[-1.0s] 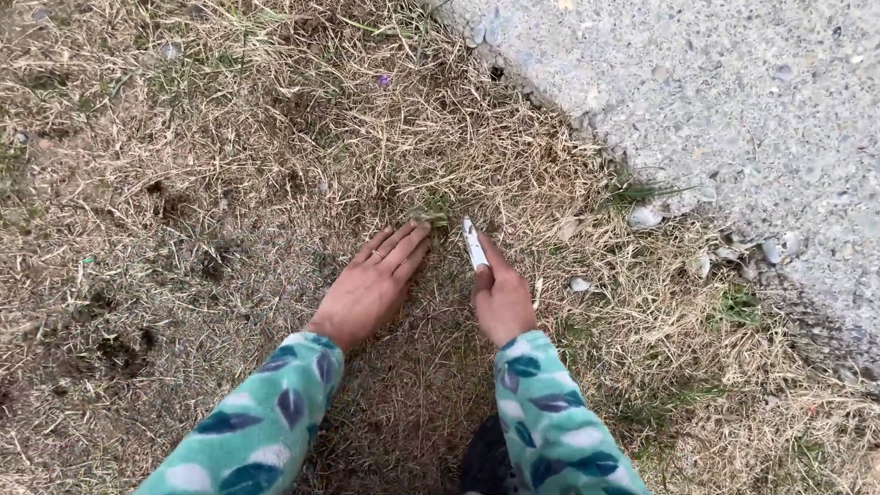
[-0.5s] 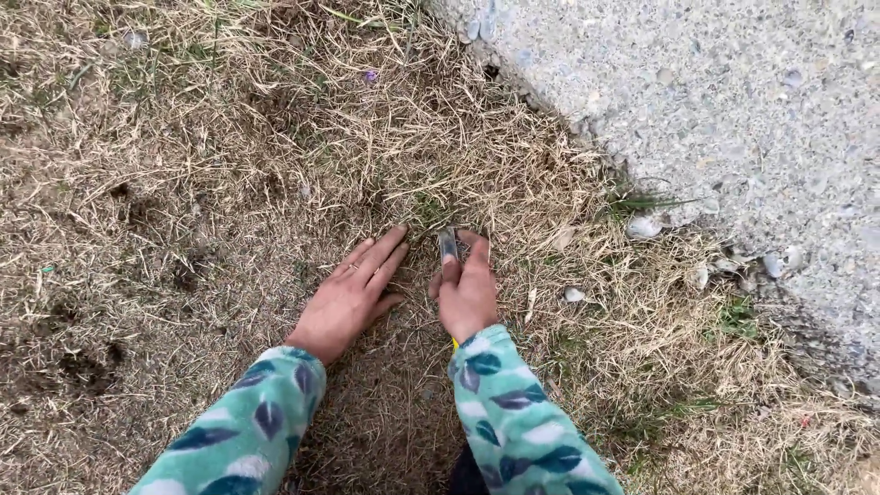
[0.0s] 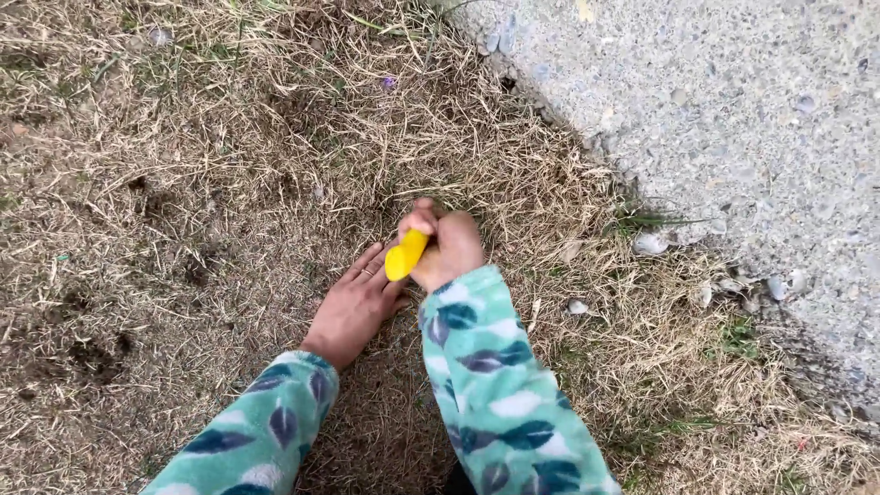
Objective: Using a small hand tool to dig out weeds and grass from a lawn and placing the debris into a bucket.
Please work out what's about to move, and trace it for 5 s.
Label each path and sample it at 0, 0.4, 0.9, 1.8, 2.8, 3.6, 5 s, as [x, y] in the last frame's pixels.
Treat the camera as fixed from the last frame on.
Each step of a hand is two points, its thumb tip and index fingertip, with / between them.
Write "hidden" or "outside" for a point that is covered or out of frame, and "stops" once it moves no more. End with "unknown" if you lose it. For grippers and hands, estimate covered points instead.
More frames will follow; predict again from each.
yellow-handled knife: [417, 237] [476, 352] [484, 365] [438, 317] [493, 293] [481, 230] [469, 315]
small green weed clump: [438, 223] [438, 223] [455, 216] [408, 237] [433, 214] [433, 214] [413, 232]
left hand: [407, 303]/[413, 263] [436, 267]/[434, 216] [429, 232]/[439, 223] [397, 248]/[401, 251] [427, 239]/[442, 210] [428, 244]/[418, 206] [398, 241]/[392, 231]
right hand: [438, 219]/[431, 209] [478, 314]/[467, 312] [491, 332]/[486, 315] [441, 309]/[437, 299] [487, 296]/[487, 280] [486, 246]/[490, 248] [466, 292]/[454, 307]

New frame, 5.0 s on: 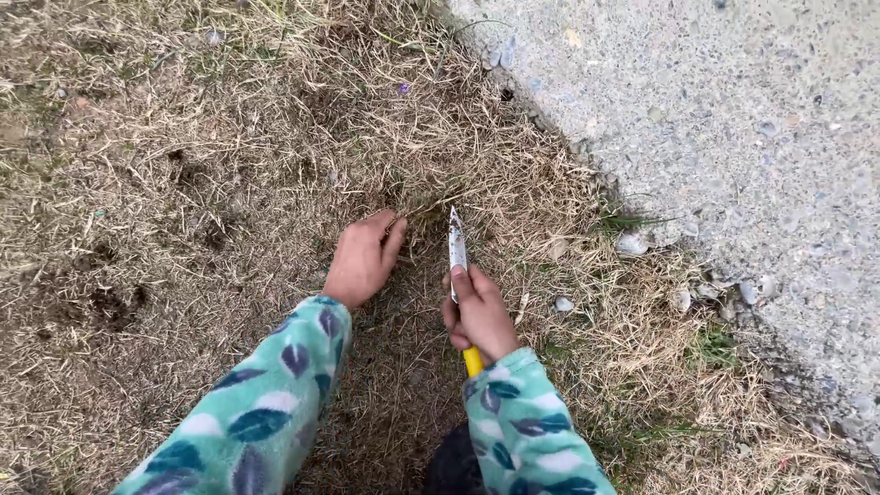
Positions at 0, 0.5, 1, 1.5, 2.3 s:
yellow-handled knife: [462, 292] [446, 273] [464, 273] [424, 274] [319, 206]
small green weed clump: [417, 216] [397, 206] [422, 210] [386, 207] outside
left hand: [402, 219]/[397, 215] [385, 207]/[391, 226] [420, 222]/[416, 236] [392, 213]/[381, 211] outside
right hand: [461, 269]/[448, 284] [430, 276]/[439, 260] [451, 275]/[459, 259] [415, 278]/[420, 263] [302, 219]/[310, 194]

